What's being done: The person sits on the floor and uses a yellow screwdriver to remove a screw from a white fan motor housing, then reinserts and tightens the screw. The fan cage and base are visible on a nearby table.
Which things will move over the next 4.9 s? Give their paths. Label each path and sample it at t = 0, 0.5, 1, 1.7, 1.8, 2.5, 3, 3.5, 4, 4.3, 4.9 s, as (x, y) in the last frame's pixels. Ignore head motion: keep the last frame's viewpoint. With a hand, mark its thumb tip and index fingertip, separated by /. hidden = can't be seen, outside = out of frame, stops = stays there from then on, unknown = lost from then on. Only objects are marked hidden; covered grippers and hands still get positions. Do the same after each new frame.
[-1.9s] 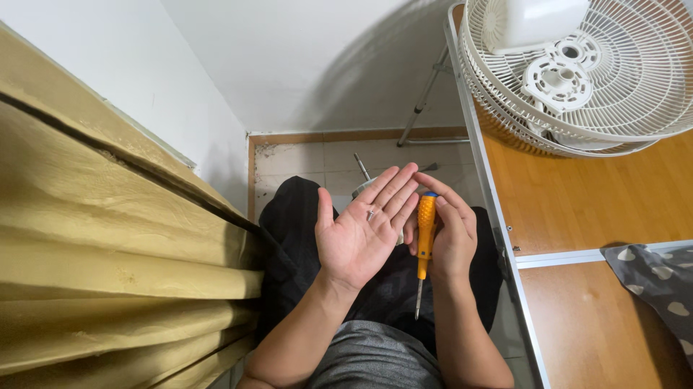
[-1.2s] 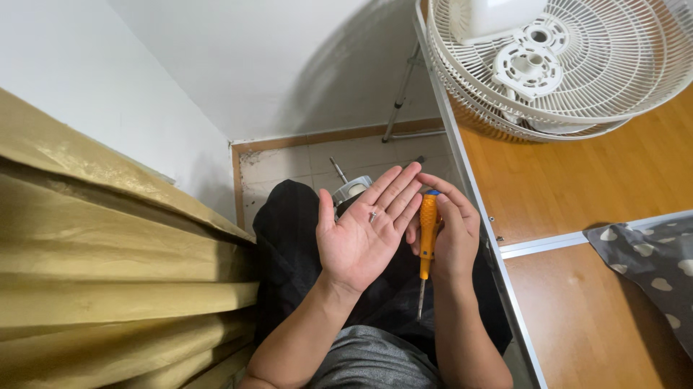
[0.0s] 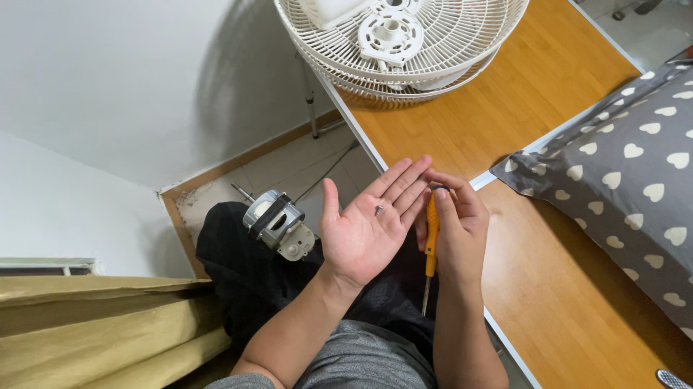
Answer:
yellow screwdriver: (431, 240) (461, 263) (480, 247) (470, 245) (470, 246) (483, 246) (457, 235) (449, 222) (448, 220) (449, 220) (448, 226)
small metal screw: (378, 210) (418, 216) (441, 224) (437, 227) (436, 227) (456, 226) (429, 222) (424, 218) stops
left hand: (321, 171)/(410, 158) (363, 167)/(455, 168) (384, 172)/(478, 179) (382, 181)/(470, 183) (381, 182)/(468, 184) (352, 186)/(414, 165) (351, 201)/(375, 190) (359, 202)/(382, 196) stops
right hand: (439, 189)/(426, 177) (473, 209)/(464, 198) (447, 229)/(452, 214) (430, 238)/(443, 219) (428, 240)/(442, 220) (448, 233)/(459, 219) (429, 227)/(438, 221) (420, 221)/(430, 216) (419, 222)/(426, 214) (420, 223)/(427, 213) (421, 229)/(427, 218)

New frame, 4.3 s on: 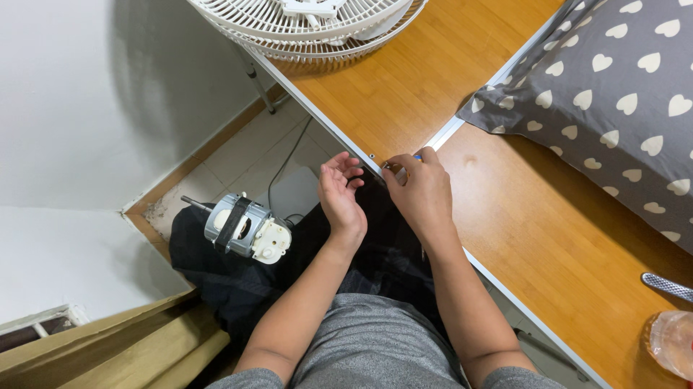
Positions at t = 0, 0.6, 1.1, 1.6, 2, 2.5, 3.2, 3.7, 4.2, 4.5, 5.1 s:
yellow screwdriver: (415, 163) (415, 169) (414, 171) (415, 171) (414, 179) (418, 187) (421, 187) (402, 177) (369, 183) (348, 186) (312, 196)
left hand: (322, 162)/(346, 150) (320, 165)/(343, 152) (322, 165)/(344, 153) (323, 165)/(345, 154) (323, 166)/(345, 154) (327, 164)/(346, 153) (330, 175)/(352, 174) (324, 178)/(338, 178) (290, 196)/(306, 199) (270, 210)/(285, 210) (235, 234)/(255, 229)
right hand: (385, 172)/(391, 160) (388, 179)/(391, 166) (388, 178)/(390, 165) (386, 173)/(395, 167) (390, 174)/(398, 162) (404, 178)/(406, 161) (437, 176)/(444, 153) (426, 172)/(436, 160) (395, 176)/(400, 160) (374, 175)/(379, 155) (340, 178)/(338, 156)

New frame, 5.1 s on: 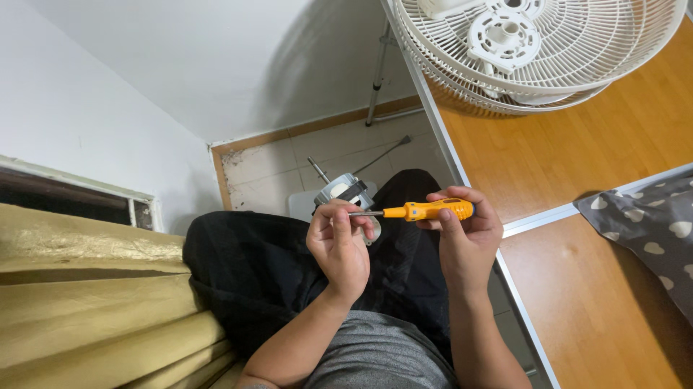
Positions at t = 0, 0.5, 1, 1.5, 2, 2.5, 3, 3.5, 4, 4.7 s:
yellow screwdriver: (414, 212) (395, 212) (374, 229) (378, 244) (412, 254) (406, 255) (404, 254) (400, 255) (405, 250) (410, 248)
left hand: (340, 211)/(354, 215) (319, 216)/(333, 217) (299, 207)/(313, 206) (322, 206)/(337, 199) (378, 232)/(356, 188) (378, 229)/(357, 188) (382, 236)/(358, 189) (379, 232)/(359, 192) (378, 224)/(359, 187) (378, 220)/(365, 190)
right hand: (442, 209)/(449, 190) (421, 208)/(425, 189) (390, 238)/(383, 219) (395, 259)/(384, 239) (423, 271)/(417, 253) (415, 269)/(409, 252) (415, 267)/(406, 253) (416, 267)/(412, 252) (415, 271)/(420, 259) (429, 271)/(442, 251)

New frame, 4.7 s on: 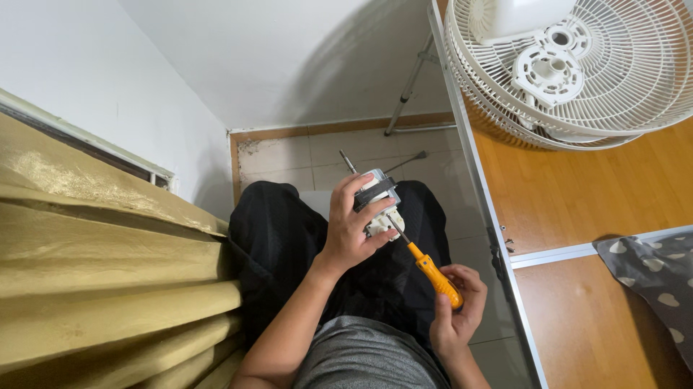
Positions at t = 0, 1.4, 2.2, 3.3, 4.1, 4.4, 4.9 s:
yellow screwdriver: (424, 263) (422, 258) (423, 256) (420, 250) stops
left hand: (400, 231)/(391, 200) (395, 225)/(387, 199) (392, 226)/(384, 200) (393, 219)/(385, 193) stops
right hand: (441, 288)/(457, 270) (435, 290)/(455, 278) (439, 285)/(461, 273) (431, 278)/(454, 263) (428, 276)/(450, 264) (430, 278)/(460, 261) (437, 273)/(451, 256)

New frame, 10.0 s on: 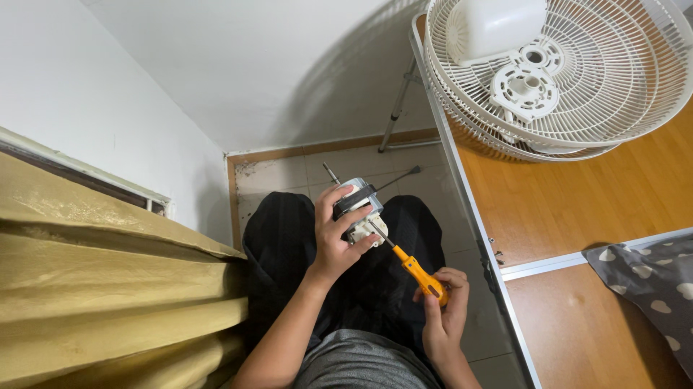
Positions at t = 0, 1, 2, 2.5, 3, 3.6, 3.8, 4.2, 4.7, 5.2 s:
yellow screwdriver: (410, 264) (402, 275) stops
left hand: (381, 235)/(369, 209) (381, 237)/(371, 212) (383, 237)/(372, 211) (381, 237)/(371, 211) (381, 237)/(371, 211) (381, 235)/(372, 209) (381, 235)/(371, 209) (379, 237)/(370, 211) (378, 236)/(369, 223) (380, 237)/(370, 227)
right hand: (428, 291)/(435, 276) (413, 296)/(426, 284) (419, 299)/(432, 287) (420, 300)/(427, 285) (420, 298)/(429, 286) (424, 302)/(434, 283) (420, 302)/(432, 285) (423, 301)/(429, 284) (417, 300)/(421, 288) (415, 303)/(420, 283)

